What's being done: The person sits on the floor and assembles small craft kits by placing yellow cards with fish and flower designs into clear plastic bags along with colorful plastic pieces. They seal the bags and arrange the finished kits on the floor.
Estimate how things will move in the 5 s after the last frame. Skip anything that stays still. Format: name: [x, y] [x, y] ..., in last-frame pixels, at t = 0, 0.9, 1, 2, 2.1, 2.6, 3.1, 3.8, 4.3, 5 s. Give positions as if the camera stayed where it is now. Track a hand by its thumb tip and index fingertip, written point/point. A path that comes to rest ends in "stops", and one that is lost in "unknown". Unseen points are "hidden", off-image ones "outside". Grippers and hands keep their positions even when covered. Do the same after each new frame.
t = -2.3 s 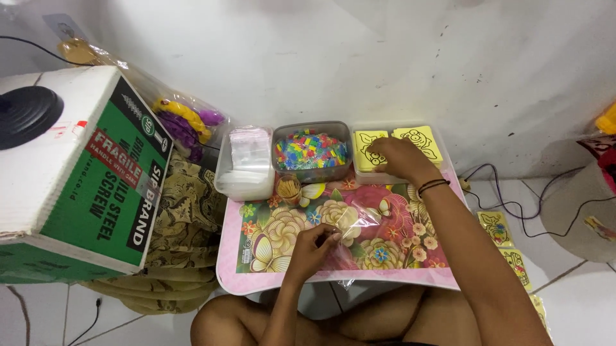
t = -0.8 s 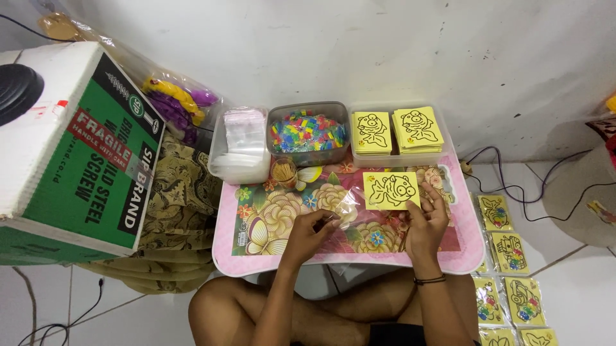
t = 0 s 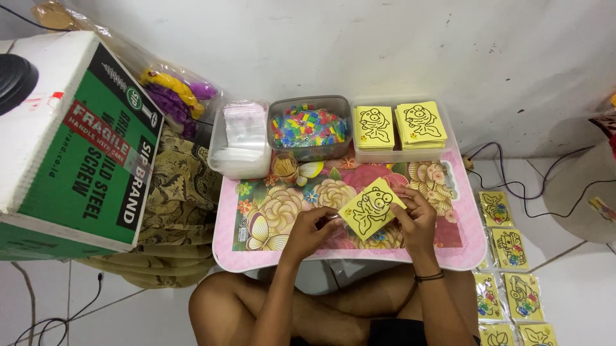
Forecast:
yellow card with fish drawing: [372, 208] [357, 223] [360, 217] [346, 203] [346, 204] [339, 207] [331, 199] stops
clear plastic bag: [352, 227] [357, 223] [360, 217] [356, 203] [356, 204] [351, 207] [344, 197] [336, 191] stops
left hand: [341, 224]/[340, 218] [338, 217]/[339, 212] [334, 213]/[339, 208] [334, 215]/[332, 200] [335, 214]/[332, 199] [325, 208]/[327, 198] [319, 202]/[316, 190] stops
right hand: [392, 205]/[395, 188] [374, 217]/[378, 204] [377, 212]/[382, 202] [375, 213]/[375, 204] [378, 213]/[376, 205] [381, 210]/[377, 212] [406, 191]/[407, 181] [318, 130]/[316, 125] [313, 129]/[314, 127] [319, 122]/[320, 120]

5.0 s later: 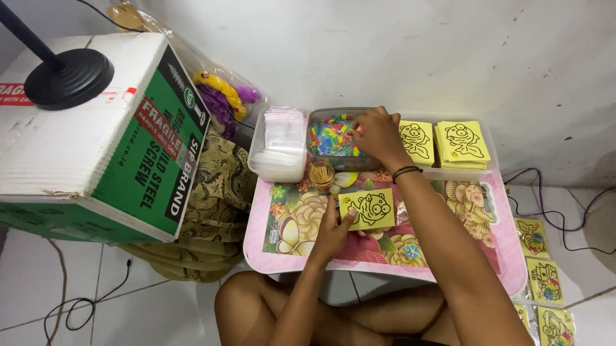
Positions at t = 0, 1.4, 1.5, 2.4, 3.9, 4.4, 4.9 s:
yellow card with fish drawing: [367, 209] [365, 215] [366, 216] [367, 219] [372, 228] stops
clear plastic bag: [373, 208] [379, 216] [380, 217] [378, 220] [383, 229] stops
small bunch of colorful pieces: [355, 131] [407, 209] [405, 210] [385, 217] [374, 217] stops
left hand: [351, 209]/[349, 198] [352, 213]/[349, 201] [352, 214]/[350, 201] [350, 215]/[349, 202] [352, 218]/[357, 209] [350, 217]/[358, 212] [358, 222]/[362, 214]
right hand: [356, 135]/[357, 133] [412, 208]/[422, 198] [413, 213]/[418, 202] [390, 219]/[394, 208] [383, 223]/[383, 218] [382, 223]/[383, 215] [386, 220]/[386, 213]

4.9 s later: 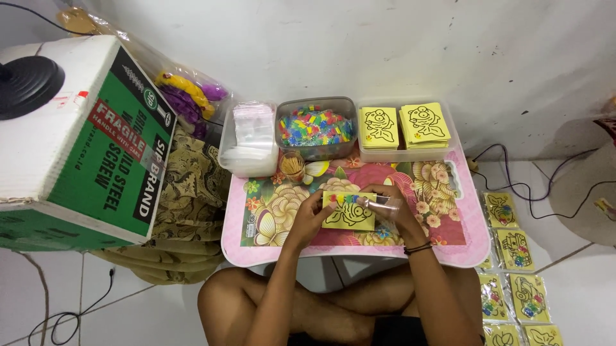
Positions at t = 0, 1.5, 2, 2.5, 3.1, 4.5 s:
yellow card with fish drawing: [349, 210] [349, 209] [349, 209] [343, 202] [336, 197] [333, 198]
clear plastic bag: [360, 210] [359, 209] [359, 209] [353, 202] [347, 196] [337, 198]
small bunch of colorful pieces: [347, 199] [345, 196] [343, 197] [337, 191] [331, 186] [328, 186]
left hand: [332, 207]/[335, 199] [334, 200]/[337, 206] [333, 202]/[337, 204] [322, 196]/[329, 190] [319, 189]/[326, 183] [317, 189]/[326, 184]
right hand: [358, 202]/[358, 196] [355, 202]/[361, 202] [354, 199]/[359, 198] [367, 185]/[369, 201] [400, 151]/[408, 148] [302, 160]/[298, 160]

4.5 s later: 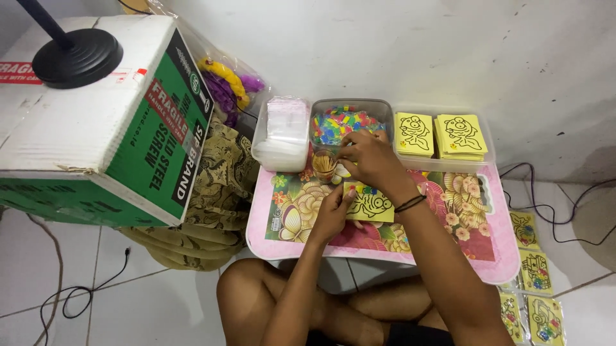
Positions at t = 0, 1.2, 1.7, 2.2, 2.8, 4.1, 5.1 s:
yellow card with fish drawing: [369, 203] [370, 199] [370, 196] [367, 196] [366, 191] [381, 209] [384, 212]
clear plastic bag: [372, 204] [382, 199] [381, 196] [377, 196] [376, 191] [382, 200] [384, 206]
small bunch of colorful pieces: [364, 190] [366, 188] [366, 186] [363, 186] [361, 183] [382, 213] [384, 217]
wooden toothpick: [337, 160] [448, 195] [412, 194] hidden hidden hidden hidden
left hand: [354, 192]/[361, 188] [352, 189]/[359, 184] [350, 187]/[357, 181] [353, 187]/[359, 182] [359, 196]/[353, 181] [362, 201]/[351, 172] [364, 201]/[360, 179]
right hand: [342, 161]/[338, 161] [450, 196]/[449, 194] [408, 201]/[408, 195] [384, 206]/[383, 198] [403, 190]/[382, 192] [397, 191]/[413, 162] [401, 193]/[400, 191]

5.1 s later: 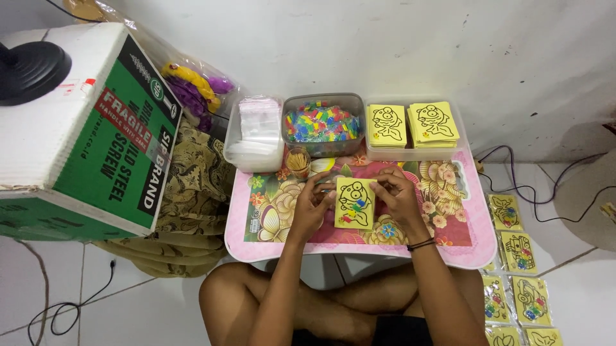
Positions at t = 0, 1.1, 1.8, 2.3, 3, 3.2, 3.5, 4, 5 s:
yellow card with fish drawing: [355, 203] [356, 194] [356, 190] [354, 192] [402, 184] [457, 199] [561, 238] [517, 290] [472, 277]
clear plastic bag: [355, 197] [356, 193] [356, 190] [354, 192] [402, 184] [457, 199] [561, 238] [517, 290] [472, 277]
small bunch of colorful pieces: [356, 209] [357, 199] [357, 196] [356, 197] [403, 190] [455, 205] [555, 247] hidden hidden
left hand: [334, 194]/[330, 172] [339, 198]/[338, 180] [337, 196]/[335, 176] [334, 194]/[333, 176] [333, 192]/[338, 186] [334, 195]/[339, 191] [333, 195]/[338, 193] [327, 193]/[330, 190] [323, 193]/[325, 190]
right hand: [371, 183]/[370, 181] [374, 181]/[370, 175] [371, 179]/[373, 161] [369, 183]/[376, 158] [421, 177]/[430, 165] [480, 193]/[486, 185] [586, 239]/[610, 232] [529, 291]/[533, 288] [458, 281]/[477, 267]

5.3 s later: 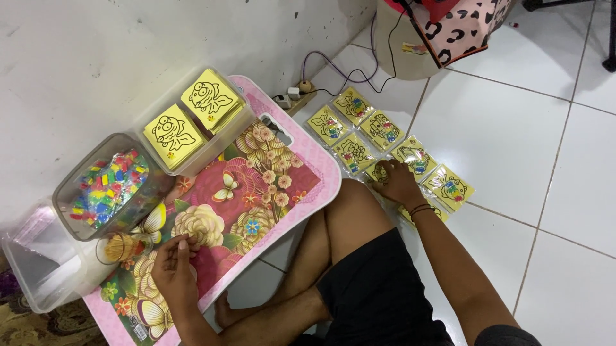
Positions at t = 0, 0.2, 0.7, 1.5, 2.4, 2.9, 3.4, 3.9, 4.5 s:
right hand: [373, 186]/[379, 165] [374, 193]/[376, 166] [371, 189]/[374, 168] [378, 182]/[387, 157] [381, 178]/[381, 166] [382, 178]/[383, 170] [378, 180]/[377, 169] [370, 188]/[367, 172] [371, 187]/[367, 169]

